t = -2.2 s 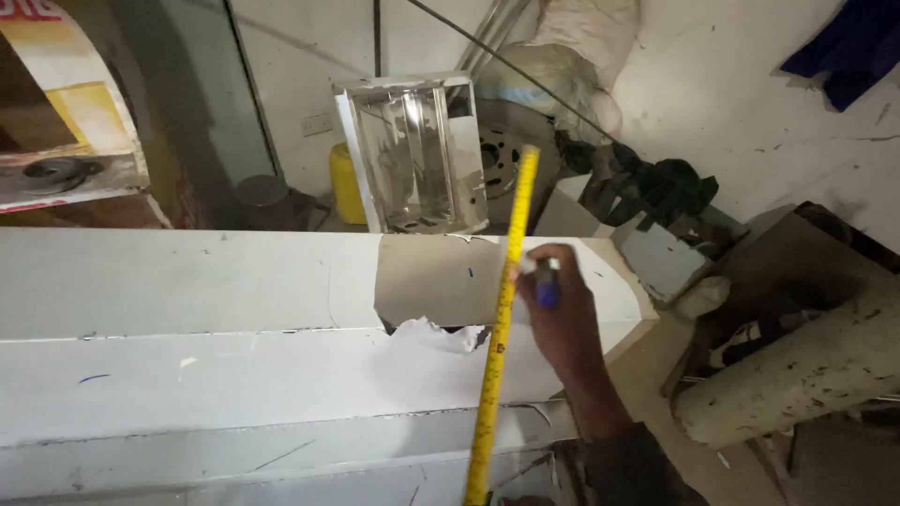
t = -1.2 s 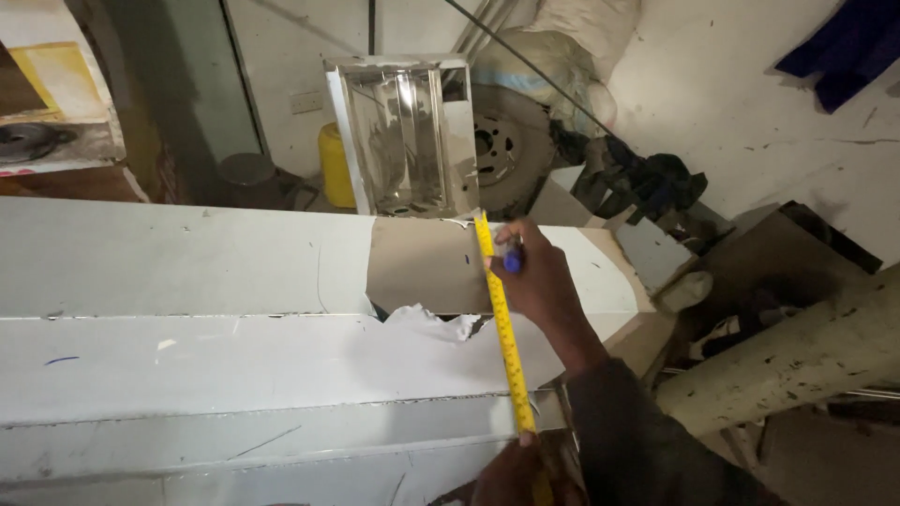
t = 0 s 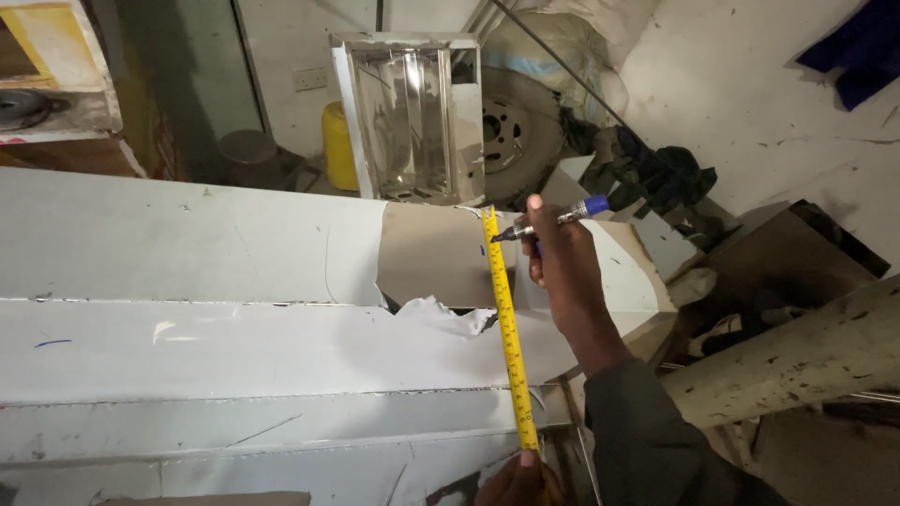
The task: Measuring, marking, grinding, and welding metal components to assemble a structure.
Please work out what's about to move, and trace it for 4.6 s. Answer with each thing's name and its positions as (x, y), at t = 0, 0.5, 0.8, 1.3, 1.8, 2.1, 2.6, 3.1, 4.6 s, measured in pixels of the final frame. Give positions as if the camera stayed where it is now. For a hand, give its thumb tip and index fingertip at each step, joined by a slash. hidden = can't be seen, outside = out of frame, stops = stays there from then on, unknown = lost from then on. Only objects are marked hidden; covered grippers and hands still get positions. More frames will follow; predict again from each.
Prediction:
yellow tape measure: (512, 344) (511, 346) (510, 346) (510, 343) (511, 345) (512, 345) (514, 347) (522, 333) (239, 393)
blue marker pen: (551, 221) (546, 232) (541, 233) (547, 227) (540, 233) (536, 236) (534, 238) (568, 222) (544, 239)
left hand: (528, 439)/(559, 487) (526, 438)/(550, 480) (527, 438)/(552, 476) (527, 429)/(551, 469) (535, 435)/(556, 481) (529, 440)/(558, 491) (533, 439)/(558, 489) (538, 431)/(546, 457) (268, 467)/outside
right hand: (534, 202)/(518, 233) (527, 216)/(516, 246) (520, 221)/(512, 249) (518, 216)/(511, 233) (514, 224)/(508, 245) (511, 227)/(505, 241) (507, 228)/(505, 244) (548, 208)/(538, 226) (523, 235)/(517, 254)

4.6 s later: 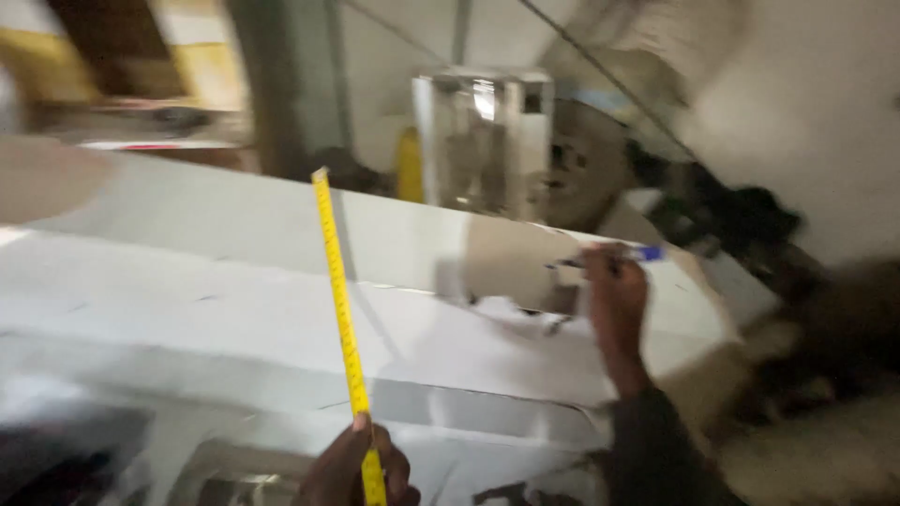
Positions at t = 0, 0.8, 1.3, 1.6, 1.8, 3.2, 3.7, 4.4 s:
yellow tape measure: (349, 351) outside outside (50, 208) (60, 205) (133, 198) (139, 198) (126, 196)
blue marker pen: (613, 256) outside (2, 211) (7, 171) (29, 169) outside outside outside
left hand: (365, 415)/(377, 465) outside outside outside outside outside (3, 162)/(5, 155) outside
right hand: (593, 250)/(585, 268) outside outside/(28, 197) outside/(13, 159) (23, 178)/(34, 159) outside outside outside

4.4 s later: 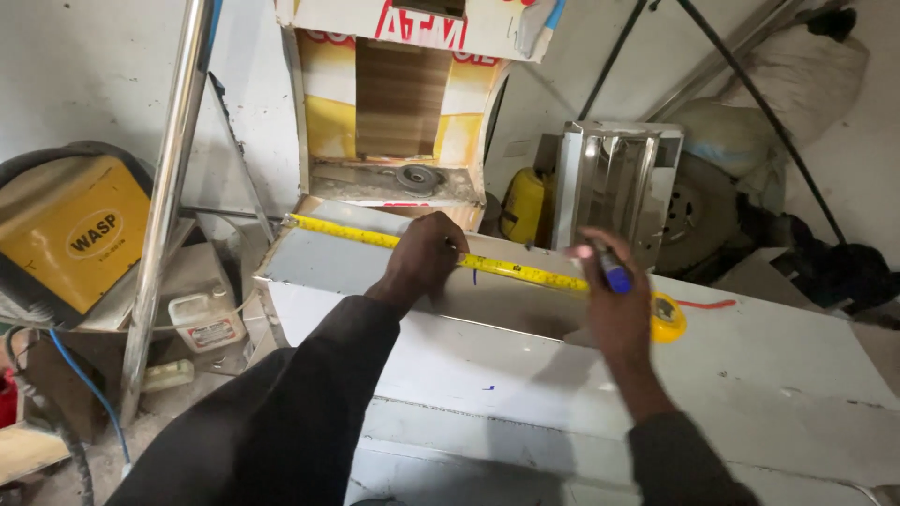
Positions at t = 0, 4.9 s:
blue marker pen: (609, 267) (528, 242)
right hand: (585, 255)/(584, 231) (511, 232)/(518, 250)

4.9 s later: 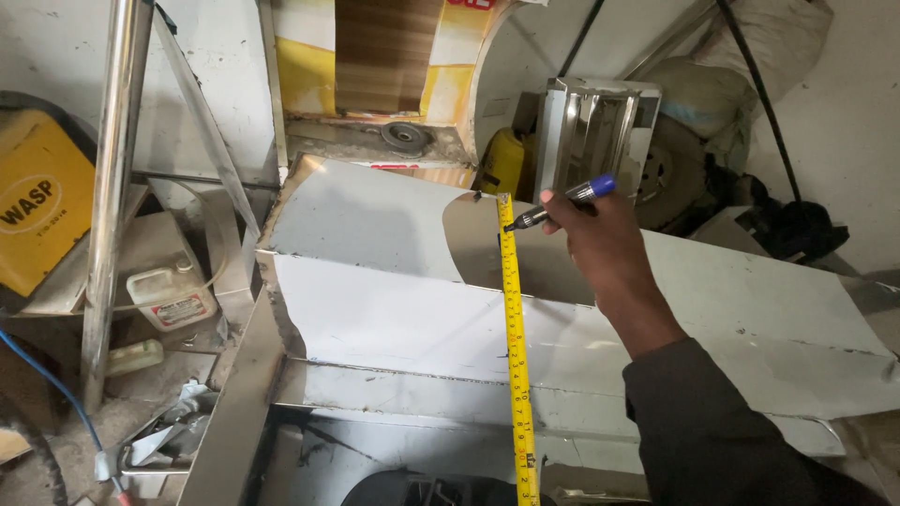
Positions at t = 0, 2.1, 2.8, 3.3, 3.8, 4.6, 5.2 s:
yellow tape measure: hidden hidden hidden hidden (624, 408) outside outside
blue marker pen: (560, 205) (555, 224) (560, 227) (599, 264) (853, 299) outside outside
right hand: (543, 195)/(546, 215) (541, 212)/(539, 237) (548, 215)/(544, 236) (585, 255)/(598, 269) (845, 249)/(790, 231) outside/(760, 490) outside

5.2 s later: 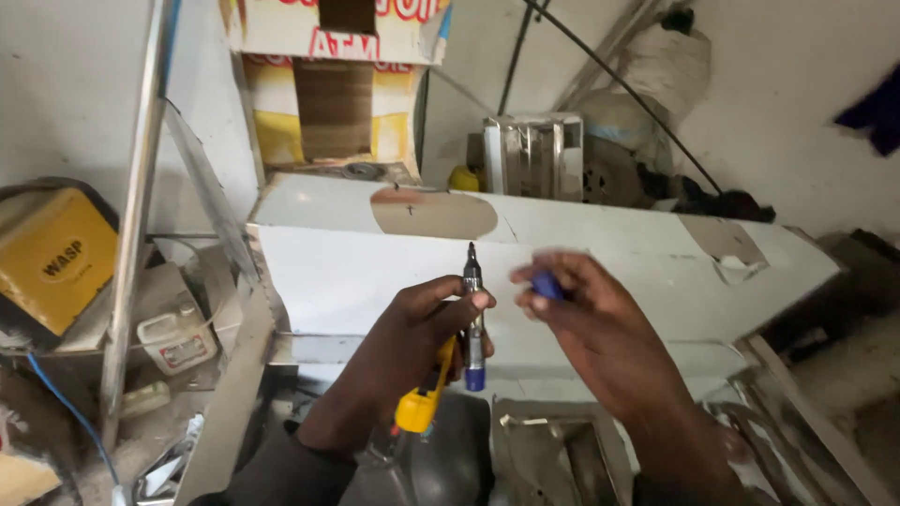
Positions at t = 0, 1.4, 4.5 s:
yellow tape measure: (420, 399) (392, 478) hidden
blue marker pen: (474, 318) (482, 401) hidden
blue marker cap: (546, 284) (536, 304) hidden
left hand: (491, 301)/(475, 326) (517, 393)/(457, 411) unknown
right hand: (534, 303)/(536, 264) (543, 305)/(543, 282) (582, 280)/(555, 242)

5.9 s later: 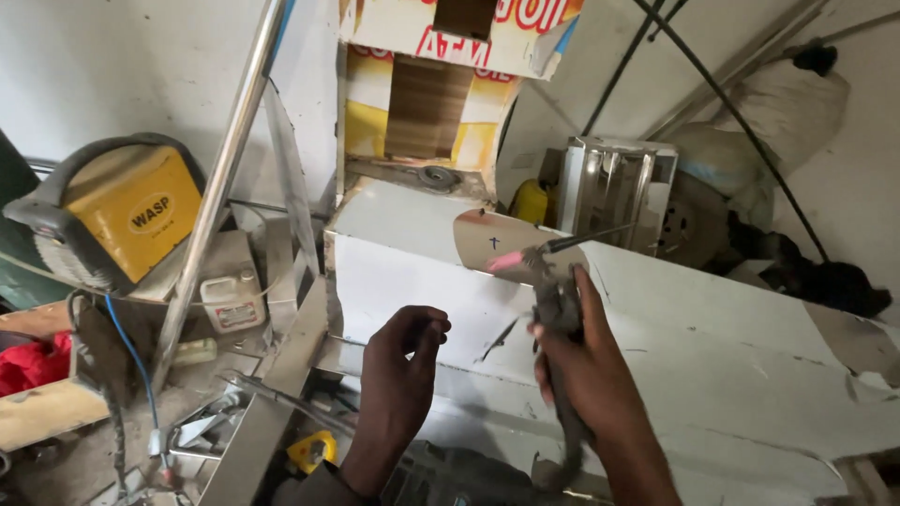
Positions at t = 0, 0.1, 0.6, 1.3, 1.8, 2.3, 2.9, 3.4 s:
welding torch with pink nozzle: (554, 298) (553, 281) (525, 263) (522, 273) (534, 268) (461, 380) outside outside
left hand: (432, 327)/(448, 324) (433, 324)/(450, 321) (433, 280)/(449, 282) (453, 282)/(470, 284) (452, 303)/(465, 309) (456, 394)/(468, 412) outside outside
right hand: (536, 330)/(576, 264) (538, 307)/(578, 249) (513, 284)/(556, 239) (510, 287)/(534, 252) (513, 290)/(564, 253) (513, 434)/(499, 399) outside outside

